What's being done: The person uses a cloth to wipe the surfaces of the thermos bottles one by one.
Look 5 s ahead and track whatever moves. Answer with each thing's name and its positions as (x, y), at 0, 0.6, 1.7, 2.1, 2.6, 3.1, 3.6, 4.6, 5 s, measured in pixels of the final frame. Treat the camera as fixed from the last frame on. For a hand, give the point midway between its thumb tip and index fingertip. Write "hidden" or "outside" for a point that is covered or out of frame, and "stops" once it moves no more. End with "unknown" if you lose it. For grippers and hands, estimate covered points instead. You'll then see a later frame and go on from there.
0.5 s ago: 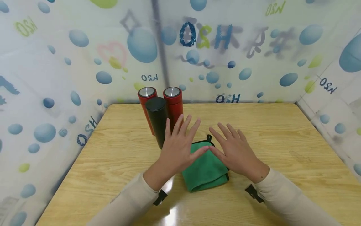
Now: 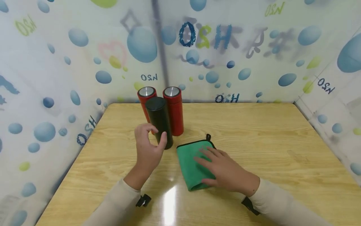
black thermos bottle: (161, 122) (161, 123) (164, 135) (185, 137) (196, 134) stops
green cloth with black trim: (197, 163) (201, 162) (211, 150) (212, 133) (214, 127) (211, 128) (213, 128) stops
left hand: (159, 131) (155, 119) (165, 128) (186, 130) (197, 128) stops
right hand: (196, 168) (192, 175) (204, 146) (204, 131) (202, 133) (198, 134) (203, 139) stops

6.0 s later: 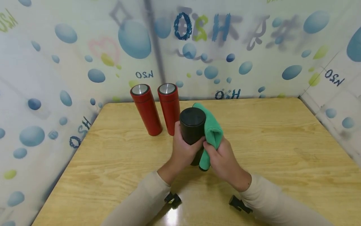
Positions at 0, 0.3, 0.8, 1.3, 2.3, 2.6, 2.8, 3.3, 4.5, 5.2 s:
right hand: (201, 141) (203, 139) (209, 130) (210, 129) (208, 129) (206, 130) (204, 132) (202, 133) stops

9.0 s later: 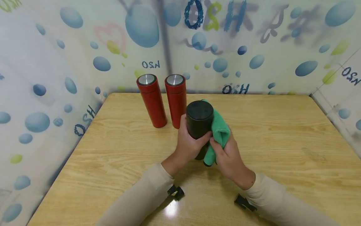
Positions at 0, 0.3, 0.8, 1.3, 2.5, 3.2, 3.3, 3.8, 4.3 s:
black thermos bottle: (200, 127) (199, 128) (201, 129) (200, 128) (207, 130) (204, 134) stops
green cloth with black trim: (219, 131) (220, 132) (223, 127) (220, 131) (229, 123) (224, 132) stops
left hand: (201, 122) (200, 122) (202, 122) (201, 123) (208, 127) (210, 131) stops
right hand: (210, 130) (213, 131) (214, 140) (210, 141) (226, 123) (219, 141) (217, 141) (218, 139) (222, 138)

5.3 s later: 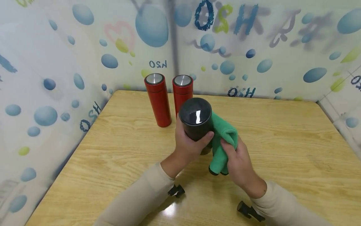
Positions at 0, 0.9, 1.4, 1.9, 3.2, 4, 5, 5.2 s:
black thermos bottle: (198, 127) (176, 122) (177, 124) (173, 120) (189, 126) (197, 127) (194, 125) (194, 125)
green cloth with black trim: (223, 140) (210, 152) (211, 150) (211, 149) (218, 145) stops
left hand: (199, 119) (174, 117) (177, 118) (169, 114) (193, 122) (199, 119) (195, 116) (195, 116)
right hand: (218, 131) (210, 133) (212, 133) (212, 131) (211, 131) (210, 134) stops

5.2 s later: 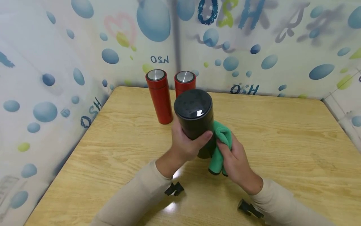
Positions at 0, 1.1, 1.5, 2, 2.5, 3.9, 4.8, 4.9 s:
black thermos bottle: (197, 124) (200, 126) (194, 121) (185, 116) (184, 108) (190, 112) (193, 114) (196, 114)
left hand: (199, 115) (200, 118) (194, 114) (186, 108) (184, 101) (191, 106) (195, 106) (197, 107)
right hand: (214, 132) (214, 132) (214, 131) (214, 131) (215, 134) (215, 136) (219, 134) (225, 132)

